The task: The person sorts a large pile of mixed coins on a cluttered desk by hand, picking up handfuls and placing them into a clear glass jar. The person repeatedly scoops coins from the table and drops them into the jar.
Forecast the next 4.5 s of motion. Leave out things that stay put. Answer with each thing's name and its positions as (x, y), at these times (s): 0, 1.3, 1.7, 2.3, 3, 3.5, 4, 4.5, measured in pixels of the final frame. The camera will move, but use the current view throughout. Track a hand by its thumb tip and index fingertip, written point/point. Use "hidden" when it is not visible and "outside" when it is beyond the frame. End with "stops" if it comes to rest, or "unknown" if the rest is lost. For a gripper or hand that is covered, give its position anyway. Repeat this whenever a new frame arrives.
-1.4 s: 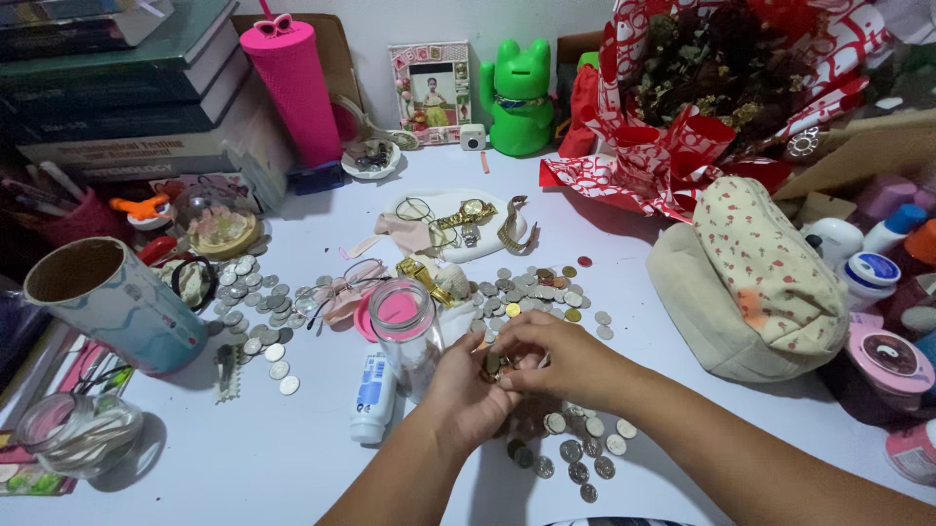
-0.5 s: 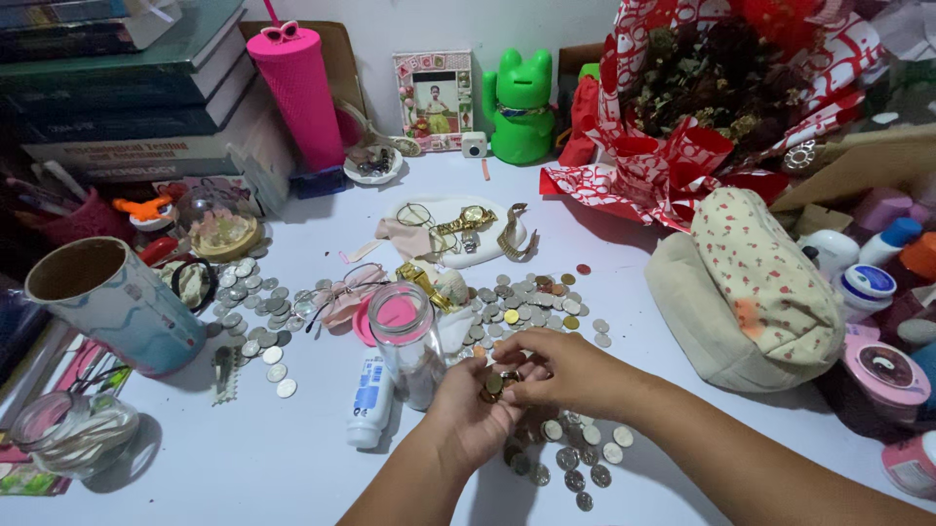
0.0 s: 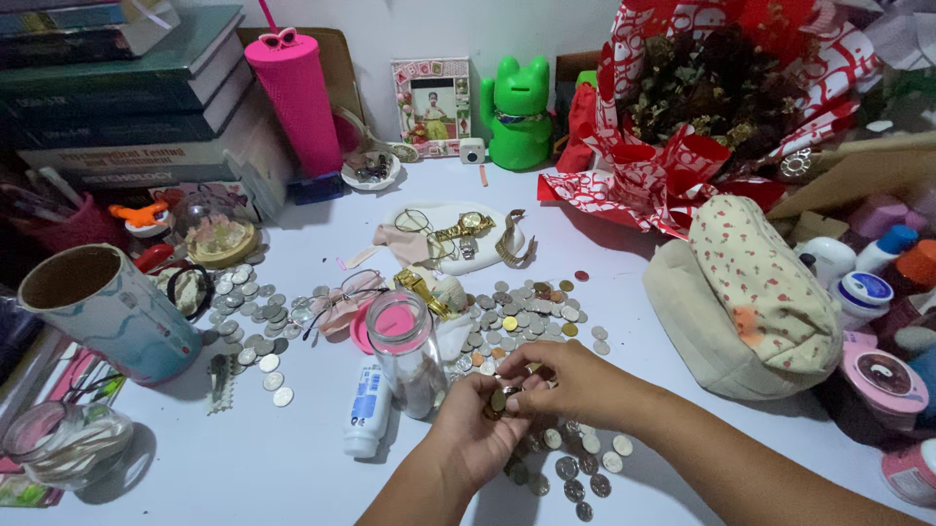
handful of mixed coins: (500, 399) (504, 402) (493, 400) (450, 362) (332, 312) (365, 290) (367, 299) (374, 287)
left hand: (494, 381)/(522, 373) (493, 386)/(515, 379) (482, 379)/(500, 370) (466, 336)/(481, 334) (327, 302)/(337, 303) (361, 279)/(373, 289) (365, 279)/(369, 297) (373, 285)/(365, 298)
right hand: (518, 401)/(504, 378) (512, 410)/(497, 387) (509, 370)/(501, 358) (467, 341)/(469, 339) (364, 304)/(380, 296) (377, 294)/(391, 300) (389, 284)/(398, 298) (391, 287)/(395, 294)

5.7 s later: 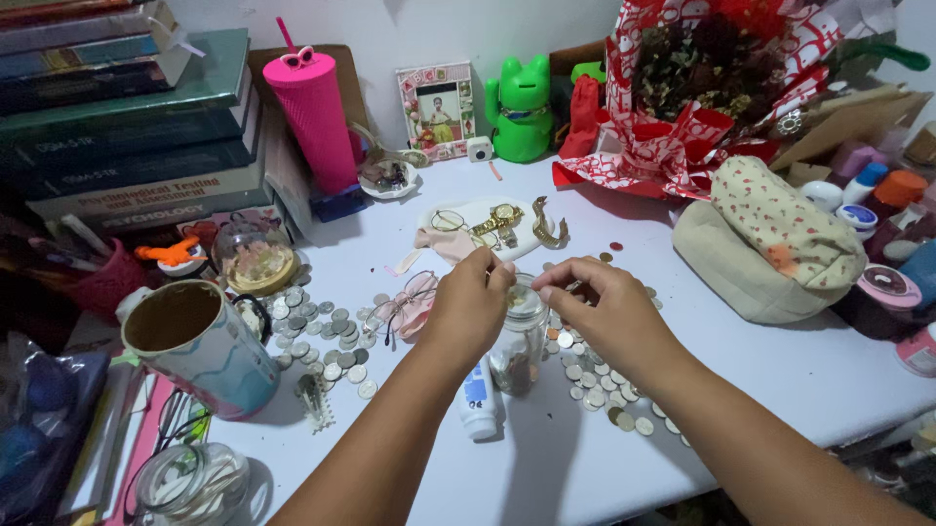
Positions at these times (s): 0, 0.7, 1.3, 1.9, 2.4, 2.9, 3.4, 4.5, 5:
handful of mixed coins: hidden hidden hidden (506, 287) (513, 288) (509, 282) (490, 288) (508, 311) (483, 296)
left hand: (510, 265)/(501, 282) (504, 265)/(501, 280) (515, 263)/(490, 289) (503, 268)/(510, 292) (507, 278)/(518, 294) (509, 280)/(520, 281) (491, 270)/(509, 268) (520, 296)/(545, 284) (494, 273)/(506, 258)

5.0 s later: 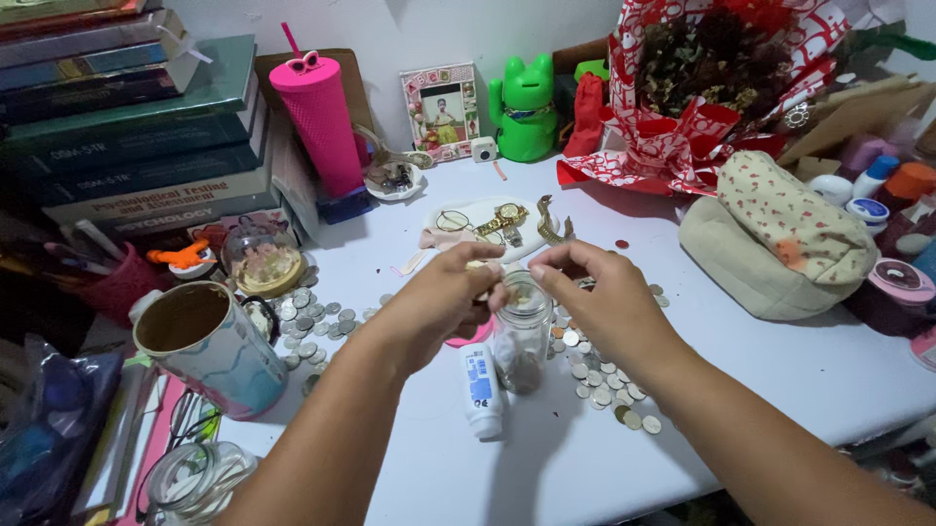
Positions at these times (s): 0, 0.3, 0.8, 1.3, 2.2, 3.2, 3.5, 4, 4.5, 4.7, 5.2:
handful of mixed coins: (484, 294) (501, 298) (476, 274) (497, 286) (493, 290) (484, 260) (491, 269) (479, 267) (491, 276) (498, 281) hidden
left hand: (495, 271)/(507, 256) (516, 267)/(528, 267) (476, 270)/(495, 247) (502, 276)/(524, 258) (495, 274)/(515, 254) (476, 237)/(507, 222) (481, 246)/(511, 236) (471, 249)/(500, 236) (489, 251)/(517, 250) (505, 253)/(531, 253) (466, 257)/(478, 230)
right hand: (535, 275)/(534, 276) (531, 273)/(524, 278) (543, 263)/(541, 253) (525, 262)/(529, 263) (513, 287)/(518, 279) (497, 286)/(500, 267) (506, 286)/(511, 274) (518, 283)/(525, 276) (506, 273)/(499, 246) (509, 280)/(502, 258) (518, 279)/(528, 260)

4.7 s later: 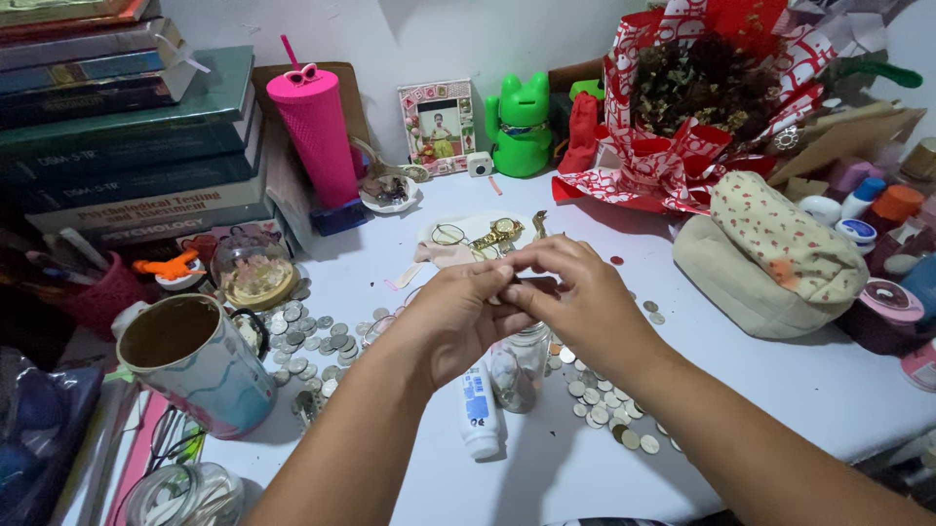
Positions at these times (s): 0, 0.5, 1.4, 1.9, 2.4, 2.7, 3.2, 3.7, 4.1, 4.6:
handful of mixed coins: hidden hidden hidden hidden hidden hidden (619, 439) (615, 459) (629, 434) (640, 441)
left hand: (506, 266)/(532, 266) (467, 269)/(478, 243) (468, 266)/(488, 249) (575, 324)/(597, 319) (603, 426)/(606, 397) (614, 421)/(615, 400) (597, 398)/(618, 417) (604, 431)/(606, 419) (611, 394)/(624, 416) (631, 403)/(642, 420)
right hand: (511, 293)/(504, 271) (520, 291)/(530, 273) (565, 285)/(562, 266) (650, 406)/(653, 384) (653, 402)/(654, 387) (665, 387)/(657, 382) (675, 417)/(651, 399) (655, 424)/(651, 411) (719, 440)/(684, 401) (699, 424)/(683, 406)

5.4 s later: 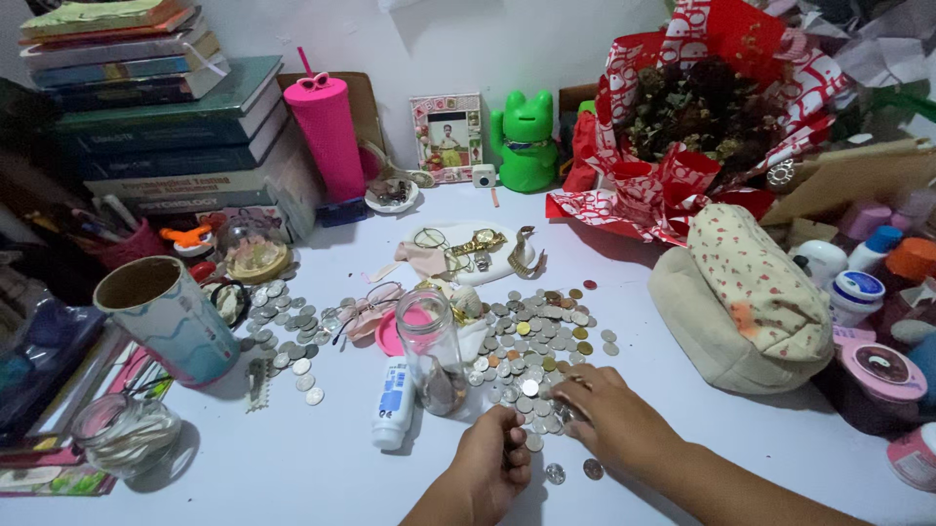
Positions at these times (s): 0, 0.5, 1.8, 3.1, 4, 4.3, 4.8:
handful of mixed coins: (507, 449) (493, 451) (513, 458) (517, 468) (521, 473) (525, 476) (536, 463)
left hand: (512, 413)/(516, 422) (498, 416)/(501, 425) (510, 425)/(520, 433) (503, 427)/(534, 425) (506, 429)/(535, 430) (509, 429)/(544, 432) (537, 433)/(543, 437)
right hand: (566, 437)/(549, 391) (574, 410)/(558, 389) (632, 425)/(628, 416) (618, 460)/(624, 438) (621, 448)/(618, 417) (600, 437)/(600, 428) (593, 439)/(590, 404)

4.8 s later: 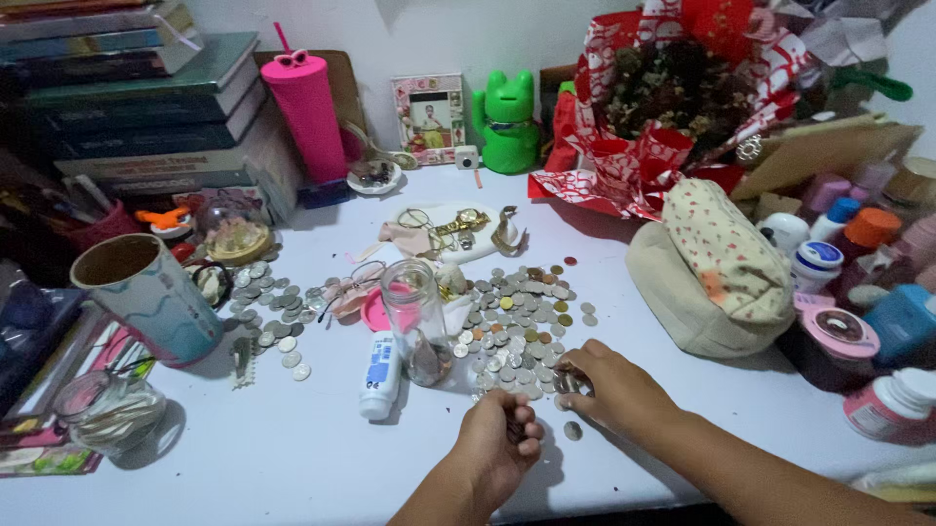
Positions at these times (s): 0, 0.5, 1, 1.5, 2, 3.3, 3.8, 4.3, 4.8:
handful of mixed coins: (513, 427) (503, 426) (510, 424) (503, 426) (474, 416) (433, 415) (463, 409) (510, 380) (505, 389)
left hand: (514, 399)/(520, 402) (500, 395)/(521, 396) (511, 398)/(522, 403) (504, 398)/(525, 401) (455, 383)/(487, 374) (410, 384)/(442, 372) (446, 368)/(483, 377) (491, 344)/(521, 355) (496, 356)/(514, 355)
right hand: (566, 402)/(564, 371) (557, 394)/(564, 381) (569, 372)/(571, 345) (555, 379)/(557, 365) (554, 366)/(560, 364) (486, 337)/(506, 336) (487, 301)/(493, 324) (475, 328)/(498, 348) (466, 314)/(484, 349)

